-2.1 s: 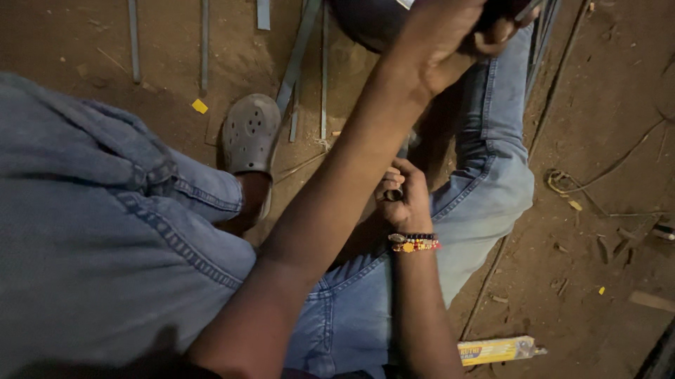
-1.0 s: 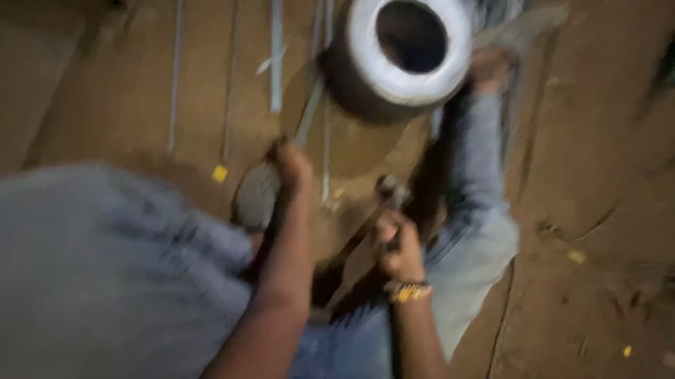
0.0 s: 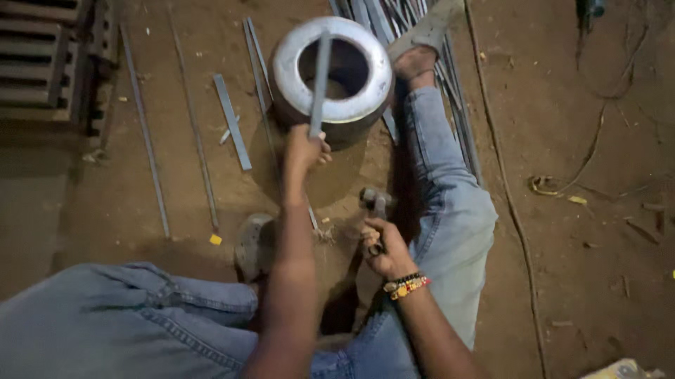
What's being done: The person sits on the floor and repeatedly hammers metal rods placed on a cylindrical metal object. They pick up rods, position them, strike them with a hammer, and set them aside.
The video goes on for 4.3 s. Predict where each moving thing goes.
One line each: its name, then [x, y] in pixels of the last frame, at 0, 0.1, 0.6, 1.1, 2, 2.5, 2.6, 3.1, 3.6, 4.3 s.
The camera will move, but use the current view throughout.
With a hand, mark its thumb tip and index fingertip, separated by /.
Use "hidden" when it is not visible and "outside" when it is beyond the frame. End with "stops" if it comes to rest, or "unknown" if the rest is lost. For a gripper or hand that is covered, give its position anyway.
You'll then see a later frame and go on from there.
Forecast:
metal-handled hammer: [377, 218] [376, 217] [376, 216] [379, 233] [378, 229] [381, 233] [384, 242] [380, 215] [393, 99] [380, 227]
flat metal strip: [320, 84] [331, 89] [343, 90] [333, 81] [303, 111] [316, 104] [319, 102] [293, 116] [301, 117] hidden
left hand: [319, 126]/[319, 126] [329, 132]/[332, 137] [346, 132]/[353, 136] [353, 90]/[374, 91] [340, 119]/[347, 128] [346, 103]/[358, 105] [345, 95]/[356, 96] [334, 121]/[336, 120] [327, 128]/[331, 131] [329, 90]/[365, 96]
right hand: [369, 220]/[377, 228] [368, 218]/[376, 226] [368, 222]/[375, 229] [371, 226]/[370, 234] [370, 230]/[370, 236] [370, 232]/[366, 236] [371, 234]/[363, 237] [375, 223]/[376, 231] [369, 112]/[378, 108] [371, 224]/[372, 229]

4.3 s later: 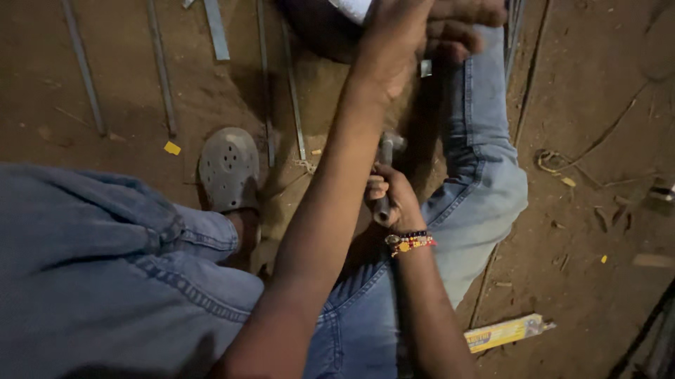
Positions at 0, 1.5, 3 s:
metal-handled hammer: [385, 168] [521, 29] [391, 159]
left hand: outside [389, 23]/[389, 29] [332, 38]/[332, 28]
right hand: [375, 161]/[376, 168] [474, 21]/outside [381, 158]/[383, 165]

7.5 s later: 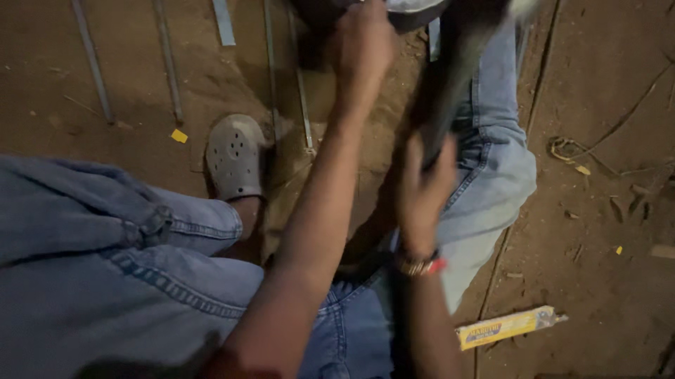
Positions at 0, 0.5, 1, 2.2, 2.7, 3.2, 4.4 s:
metal-handled hammer: [459, 74] [383, 166] [388, 164] [388, 161] [390, 161] [388, 162] [392, 154]
flat metal strip: [223, 21] [223, 21] [223, 21] outside hidden hidden outside
left hand: [385, 13]/[382, 5] [333, 5]/[342, 4] [212, 25]/[222, 28] [383, 13]/[377, 22] unknown
right hand: [416, 139]/[423, 138] [371, 169]/[373, 176] [379, 162]/[379, 172] [377, 159]/[380, 168] [378, 158]/[378, 167] [377, 157]/[376, 167] [385, 153]/[386, 165]

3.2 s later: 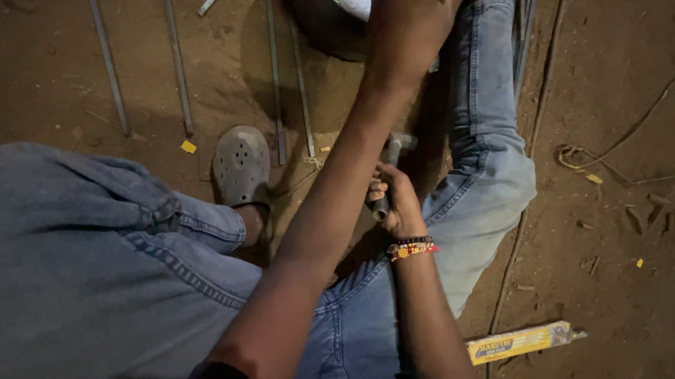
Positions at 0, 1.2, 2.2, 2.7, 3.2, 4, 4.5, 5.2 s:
metal-handled hammer: [390, 166] [394, 158] [558, 39] [471, 15] [385, 154] [382, 156] [382, 160] [455, 95]
left hand: outside [383, 24]/[381, 25] [370, 15]/[372, 21] [357, 3]/[360, 9] outside/[401, 11] outside/[409, 3] outside/[410, 10] [364, 23]/[368, 34]
right hand: [379, 162]/[378, 171] [386, 157]/[388, 168] [494, 58]/[525, 22] [449, 40]/[474, 12] [373, 171]/[374, 179] [368, 167]/[371, 177] [368, 168]/[368, 175] [420, 146]/[422, 157]

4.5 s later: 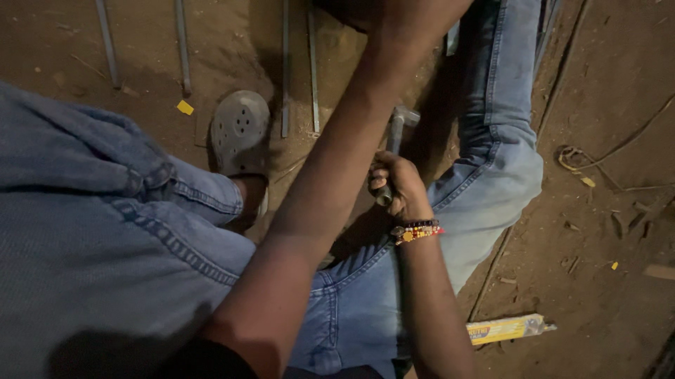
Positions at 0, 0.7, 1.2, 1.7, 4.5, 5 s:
metal-handled hammer: [393, 145] [490, 81] outside [485, 18] [394, 146] [394, 146]
left hand: outside outside/[395, 7] outside/[394, 6] outside/[394, 15] outside unknown
right hand: [377, 152]/[377, 160] [446, 132]/[445, 144] outside [456, 35]/[451, 39] [378, 154]/[379, 154] [377, 155]/[377, 157]

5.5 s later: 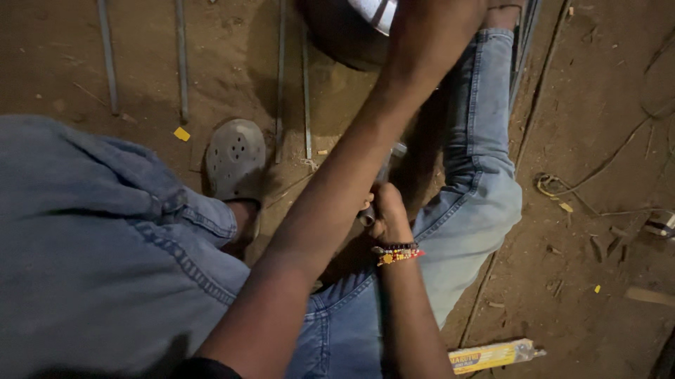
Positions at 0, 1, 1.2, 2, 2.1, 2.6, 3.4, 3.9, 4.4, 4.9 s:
metal-handled hammer: [382, 177] [546, 55] [471, 17] [379, 179] [380, 178] [379, 176] [371, 219] [391, 172] [391, 175] [387, 183]
flat metal strip: hidden [402, 1] [400, 1] outside outside outside hidden hidden hidden hidden
left hand: outside/[468, 3] [393, 30]/[374, 52] [391, 23]/[377, 56] outside/[461, 9] outside outside outside [455, 15]/outside [295, 4]/outside [175, 7]/[164, 13]
right hand: [365, 183]/[366, 188] [458, 102]/[465, 101] [442, 49]/[477, 31] [365, 192]/[366, 199] [366, 192]/[366, 204] [364, 184]/[362, 196] [364, 186]/[359, 195] [375, 179]/[374, 189] [372, 179]/[378, 188] [376, 172]/[375, 178]

